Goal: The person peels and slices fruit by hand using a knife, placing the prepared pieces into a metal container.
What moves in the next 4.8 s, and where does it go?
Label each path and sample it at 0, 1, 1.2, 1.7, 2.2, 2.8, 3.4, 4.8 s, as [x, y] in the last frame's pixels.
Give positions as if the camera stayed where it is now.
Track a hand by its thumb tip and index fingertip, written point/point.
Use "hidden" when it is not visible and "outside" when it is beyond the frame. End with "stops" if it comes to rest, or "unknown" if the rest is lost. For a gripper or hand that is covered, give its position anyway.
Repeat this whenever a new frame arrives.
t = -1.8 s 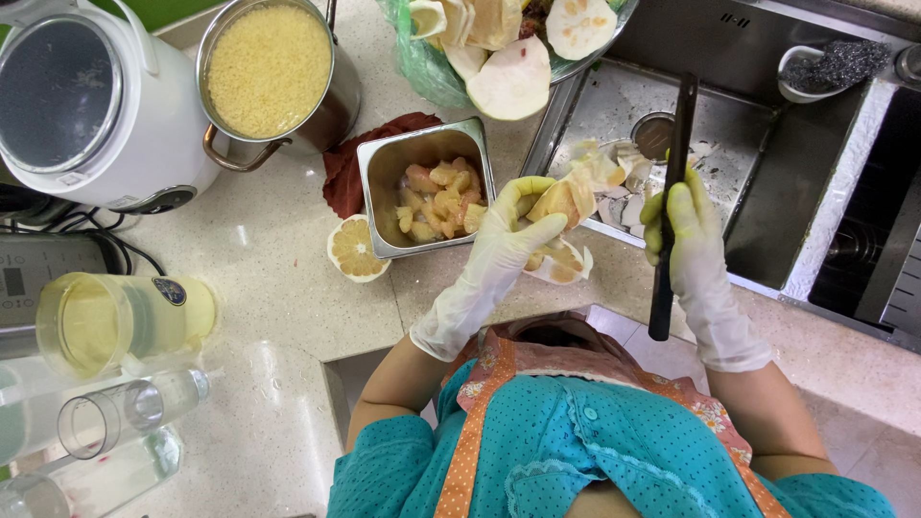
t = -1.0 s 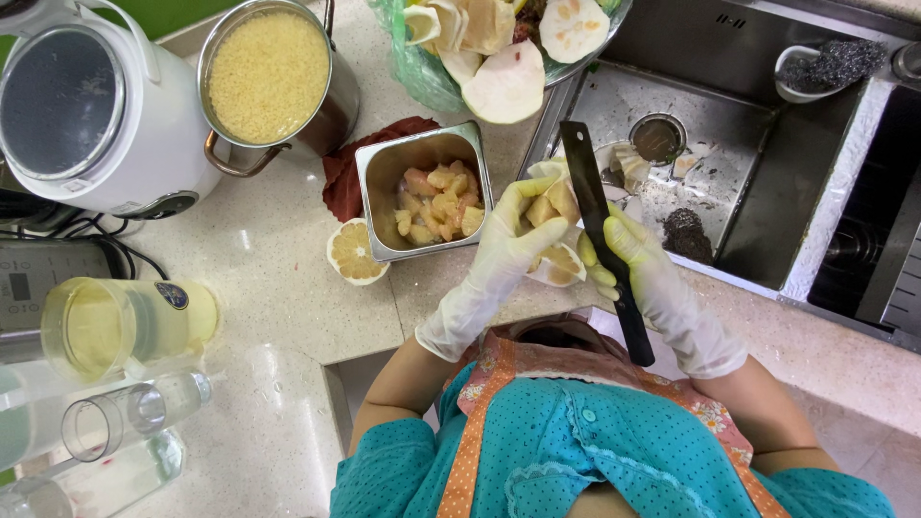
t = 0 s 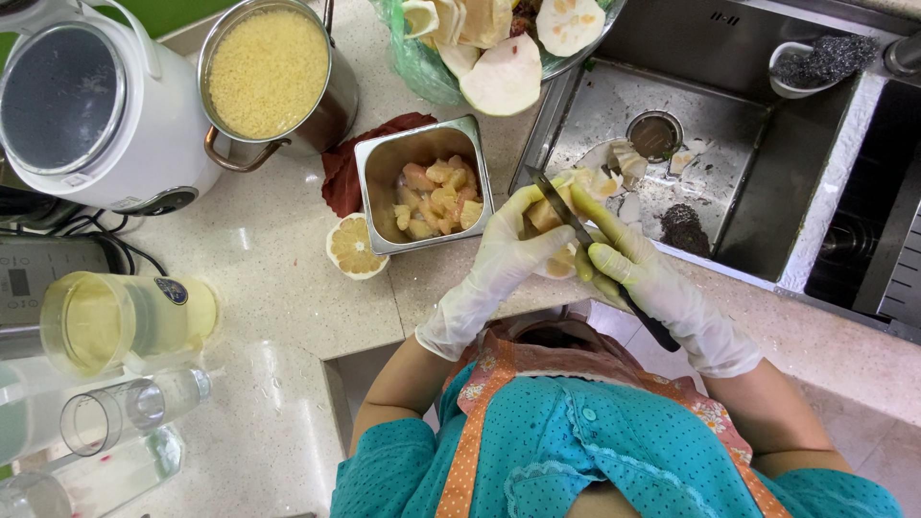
black kitchen knife: [593, 252] [612, 229] [614, 202] [534, 246] [506, 240] [497, 239] [490, 242] [492, 234]
small pomelo wedge with membrane: [554, 207] [558, 197] [559, 212] [499, 189] [453, 200] [436, 209] [429, 209] [429, 198]
left hand: [563, 236]/[559, 195] [544, 211]/[551, 185] [553, 220]/[559, 199] [502, 210]/[466, 161] [466, 214]/[458, 192] [447, 216]/[435, 198] stops
right hand: [589, 253]/[573, 195] [589, 247]/[585, 193] [594, 216]/[587, 167] [538, 259]/[540, 188] [505, 236]/[484, 197] [497, 225]/[466, 215] [483, 242]/[464, 196] [492, 219]/[452, 204]

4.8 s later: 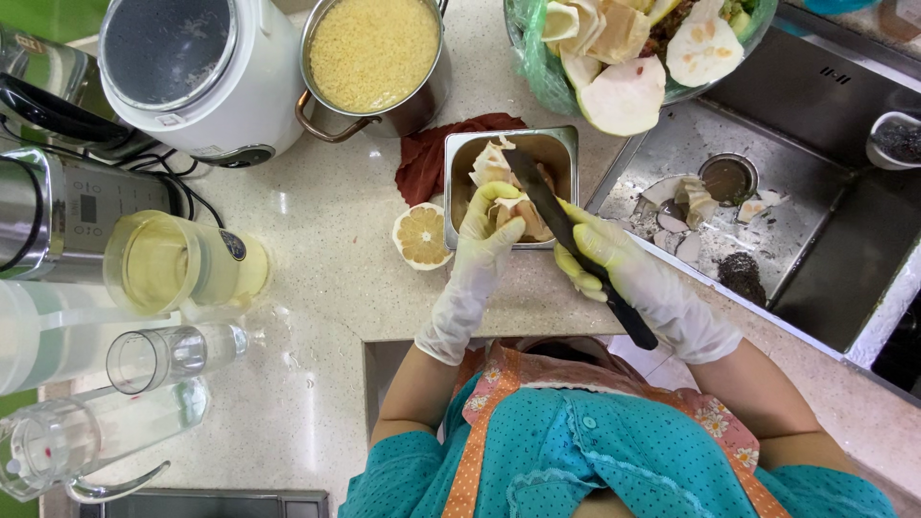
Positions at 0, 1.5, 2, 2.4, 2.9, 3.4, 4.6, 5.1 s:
black kitchen knife: [574, 245] [586, 163] [597, 212] [640, 212] [669, 202] [622, 218] [580, 169] [640, 168]
small pomelo wedge with membrane: [507, 194] [480, 193] [524, 203] [577, 211] [602, 217] [556, 177] [467, 177] [571, 205]
left hand: [522, 220]/[512, 194] [469, 201]/[468, 177] [546, 219]/[539, 192] [582, 219]/[583, 194] [605, 227]/[605, 200] [604, 215]/[599, 190] [461, 175]/[468, 165] [540, 226]/[539, 193]
right hand: [584, 231]/[534, 205] [550, 167]/[541, 164] [566, 228]/[567, 219] [623, 221]/[621, 218] [634, 214]/[633, 213] [618, 215]/[626, 187] [540, 195]/[557, 172] [596, 193]/[595, 187]

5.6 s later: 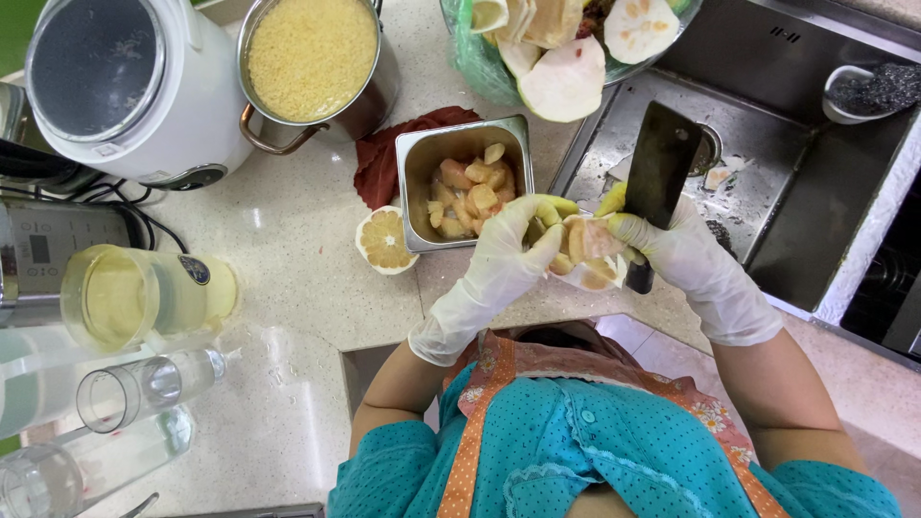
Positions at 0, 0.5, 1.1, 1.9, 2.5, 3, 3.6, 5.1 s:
black kitchen knife: [655, 187] [648, 212] [666, 182] [567, 156] [760, 205] [748, 251] [632, 266] [633, 271]
small pomelo wedge with membrane: [587, 237] [588, 221] [601, 215] [501, 208] [635, 136] stops
large pomelo chunk with white pith: [593, 273] [593, 273] [593, 273] [593, 273] [593, 273] [615, 260] [619, 220] [607, 225]
left hand: [559, 233]/[561, 228] [584, 232]/[590, 214] [602, 231]/[605, 220] [495, 233]/[500, 232] [646, 223]/[639, 152] [633, 278]/[618, 237] [589, 195]/[617, 188] [611, 266]/[602, 206]
right hand: [608, 222]/[601, 215] [619, 233]/[633, 219] [629, 197]/[624, 193] [532, 177]/[538, 188] [756, 176]/[743, 172] [743, 248]/[709, 237] [626, 284]/[662, 210] [629, 294]/[650, 214]

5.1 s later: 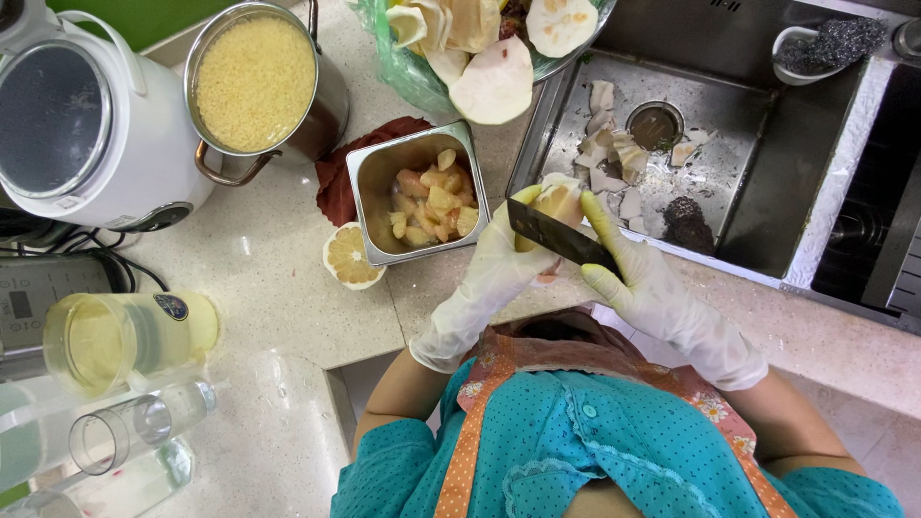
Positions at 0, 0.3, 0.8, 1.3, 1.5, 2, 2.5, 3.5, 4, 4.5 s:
black kitchen knife: [587, 250] [566, 257] [528, 251] [501, 244] [496, 236] [499, 196] [456, 246] [486, 156] [474, 261] [517, 229]
large pomelo chunk with white pith: [553, 209] [530, 220] [497, 220] [487, 222] [488, 223] [469, 238] [426, 230] [408, 230] [428, 200] [492, 184]
left hand: [564, 248]/[552, 191] [544, 255]/[520, 198] [514, 246]/[498, 203] [503, 250]/[505, 230] [504, 249]/[501, 222] [481, 262]/[465, 213] [451, 260]/[430, 206] [411, 257]/[408, 209] [431, 231]/[429, 191] [486, 214]/[493, 188]
right hand: [585, 273]/[597, 193] [573, 281]/[575, 199] [529, 272]/[523, 198] [509, 266]/[501, 210] [499, 259]/[498, 225] [502, 180]/[493, 193] [469, 266]/[454, 202] [463, 150]/[460, 182] [483, 286]/[472, 218] [521, 251]/[525, 178]

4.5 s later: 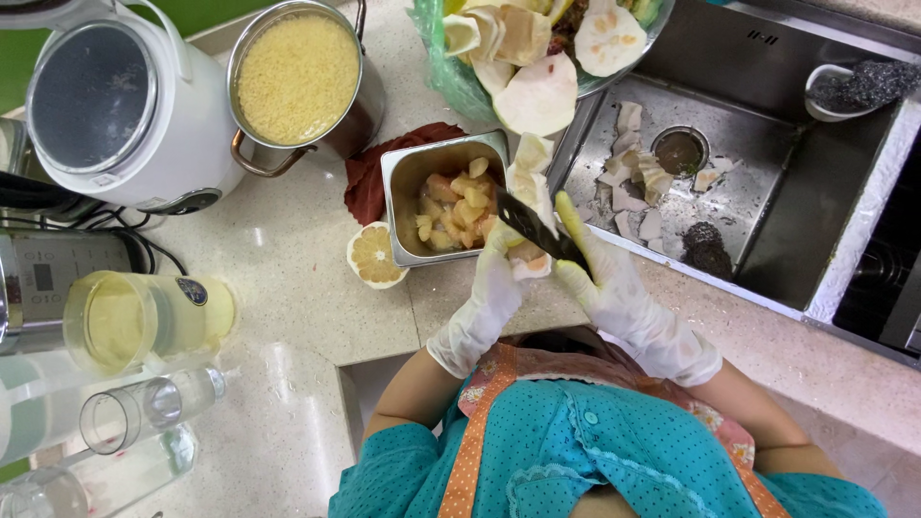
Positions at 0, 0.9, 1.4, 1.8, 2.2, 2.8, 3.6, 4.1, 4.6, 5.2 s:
black kitchen knife: [555, 245] [665, 230] [584, 257] [576, 258] [584, 229] [507, 256] [528, 213] [498, 273] [519, 263] [562, 231]
large pomelo chunk with white pith: [530, 199] [569, 227] [566, 232] [563, 220] [535, 242] [478, 238] [440, 231] [469, 229] [500, 219] [510, 232]
left hand: [519, 228]/[527, 202] [572, 258]/[566, 196] [580, 261]/[565, 199] [560, 254]/[560, 233] [541, 266]/[535, 222] [495, 273]/[481, 223] [440, 272]/[424, 219] [485, 273]/[457, 210] [513, 255]/[494, 206] [522, 261]/[511, 217]
right hand: [558, 267]/[568, 196] [668, 248]/[666, 175] [591, 279]/[585, 233] [573, 284]/[571, 232] [593, 222]/[570, 222] [518, 274]/[496, 220] [544, 179]/[504, 221] [509, 297]/[487, 235] [522, 288]/[512, 228] [572, 227]/[549, 229]

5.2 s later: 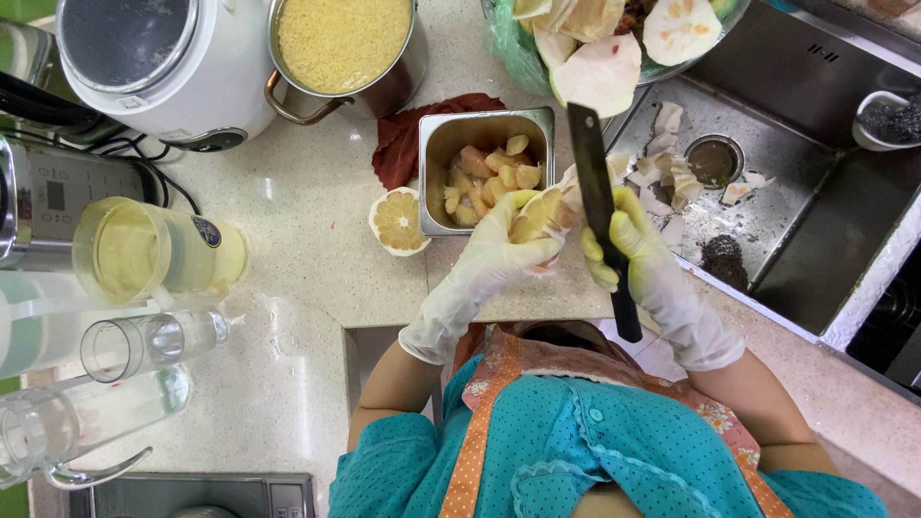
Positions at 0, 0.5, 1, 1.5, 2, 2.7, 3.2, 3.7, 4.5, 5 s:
black kitchen knife: [604, 220] [600, 228] [553, 232] [570, 223] [530, 183] [542, 247] [577, 229] [625, 211] [592, 238] [565, 185]
large pomelo chunk with white pith: [547, 213] [539, 210] [534, 209] [505, 221] [488, 222] [523, 207] [579, 195] [566, 221] [534, 223] [516, 224]
left hand: [558, 245]/[549, 199] [539, 240]/[538, 194] [546, 237]/[539, 190] [507, 249]/[514, 203] [501, 250]/[497, 200] [509, 227]/[514, 188] [567, 232]/[569, 208] [580, 256]/[569, 210] [549, 253]/[543, 203] [531, 256]/[518, 203]
right hand: [618, 217]/[588, 216] [611, 247]/[593, 177] [560, 257]/[555, 196] [587, 207]/[541, 219] [507, 194]/[516, 189] [552, 274]/[537, 211] [574, 254]/[582, 213] [642, 184]/[602, 212] [606, 242]/[563, 208] [541, 203]/[537, 196]

